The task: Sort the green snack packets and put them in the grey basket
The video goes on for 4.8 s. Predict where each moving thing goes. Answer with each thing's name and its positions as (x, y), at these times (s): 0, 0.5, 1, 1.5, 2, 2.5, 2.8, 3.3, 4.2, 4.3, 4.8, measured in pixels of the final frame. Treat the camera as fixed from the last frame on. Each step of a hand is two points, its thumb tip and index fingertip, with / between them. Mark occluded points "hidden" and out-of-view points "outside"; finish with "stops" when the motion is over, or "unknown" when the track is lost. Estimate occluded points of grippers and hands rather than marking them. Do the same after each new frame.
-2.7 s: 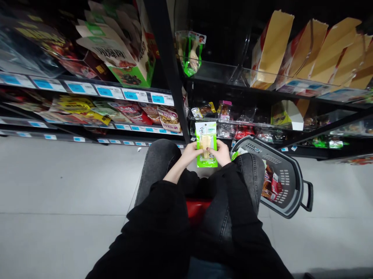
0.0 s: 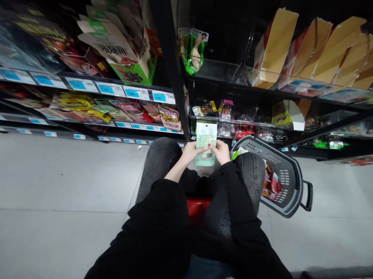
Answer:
green and white snack packet: (206, 144) (207, 144) (206, 145) (205, 142) (212, 140) (207, 141) (207, 144) (207, 143) (204, 151) (204, 153) (204, 155)
left hand: (208, 149)/(207, 146) (206, 145)/(207, 146) (203, 151)/(204, 153) (203, 148)/(204, 149) (209, 147)/(209, 138) (208, 148)/(207, 144) (206, 150)/(206, 146) stops

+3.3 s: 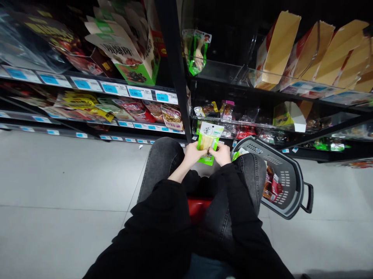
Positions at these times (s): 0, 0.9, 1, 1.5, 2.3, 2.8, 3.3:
green and white snack packet: (209, 143) (205, 151) (205, 153) (205, 155) (207, 151) (207, 149) (203, 144)

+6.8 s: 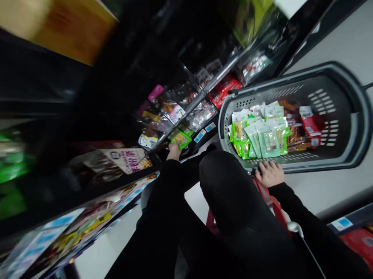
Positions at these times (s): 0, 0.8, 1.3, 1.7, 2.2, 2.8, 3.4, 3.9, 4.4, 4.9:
green and white snack packet: (180, 139) (170, 227) (179, 217) (183, 226) (183, 221) (181, 223) (181, 216) (182, 211) (185, 207) (186, 208)
left hand: (181, 139)/(178, 138) (177, 239)/(176, 218) (183, 230)/(182, 215) (189, 239)/(187, 220) (192, 232)/(188, 217) (189, 231)/(186, 217) (192, 227)/(190, 208) (190, 224)/(187, 211) (195, 219)/(194, 207) (194, 218)/(193, 210)

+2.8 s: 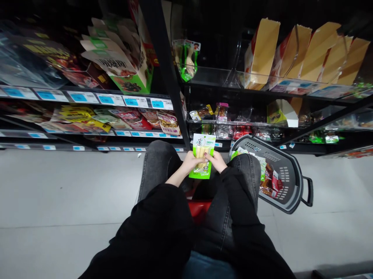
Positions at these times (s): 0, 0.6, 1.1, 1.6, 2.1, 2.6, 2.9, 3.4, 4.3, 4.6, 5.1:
right hand: (204, 154)/(201, 153) (207, 151)/(205, 149) (204, 156)/(204, 153) (207, 156)/(207, 156) (207, 154)/(206, 152) (207, 153)/(207, 153) (209, 157)/(209, 155) (209, 152)/(208, 150) (208, 153)/(205, 155) stops

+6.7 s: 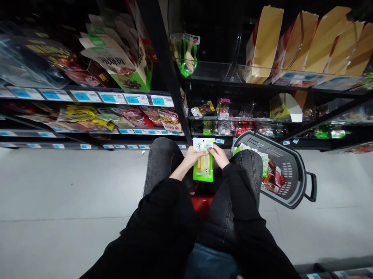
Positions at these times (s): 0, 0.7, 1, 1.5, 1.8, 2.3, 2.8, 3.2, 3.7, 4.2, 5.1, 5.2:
green and white snack packet: (203, 160) (212, 147) (208, 147) (207, 147) (207, 147) (208, 139) (210, 145) (208, 149) (208, 151) (208, 150) (210, 147) (210, 148)
left hand: (208, 152)/(207, 149) (210, 151)/(206, 142) (210, 152)/(209, 149) (209, 152)/(207, 150) (209, 152)/(207, 149) (204, 145)/(207, 140) (210, 149)/(210, 144) (211, 158)/(210, 152) stops
right hand: (208, 149)/(206, 148) (214, 144)/(210, 141) (211, 146)/(207, 143) (210, 148)/(209, 147) (210, 147)/(210, 149) (210, 147)/(206, 147) (212, 146)/(216, 143) (209, 150)/(210, 145) stops

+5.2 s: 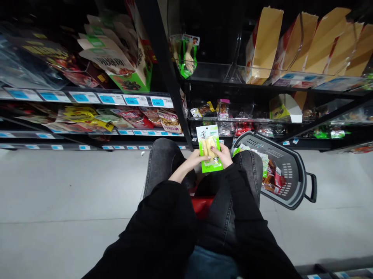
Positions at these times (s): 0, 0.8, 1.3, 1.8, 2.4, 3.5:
green and white snack packet: (210, 149) (208, 149) (210, 150) (207, 153) (208, 152) (209, 156)
left hand: (211, 158)/(213, 155) (207, 158)/(208, 157) (209, 157)/(209, 154) (205, 158)/(204, 159) (206, 155)/(206, 154) (207, 157)/(206, 159)
right hand: (211, 148)/(210, 144) (208, 154)/(208, 150) (210, 155)/(210, 153) (209, 156)/(209, 153) (210, 154)/(209, 152) (207, 154)/(208, 150)

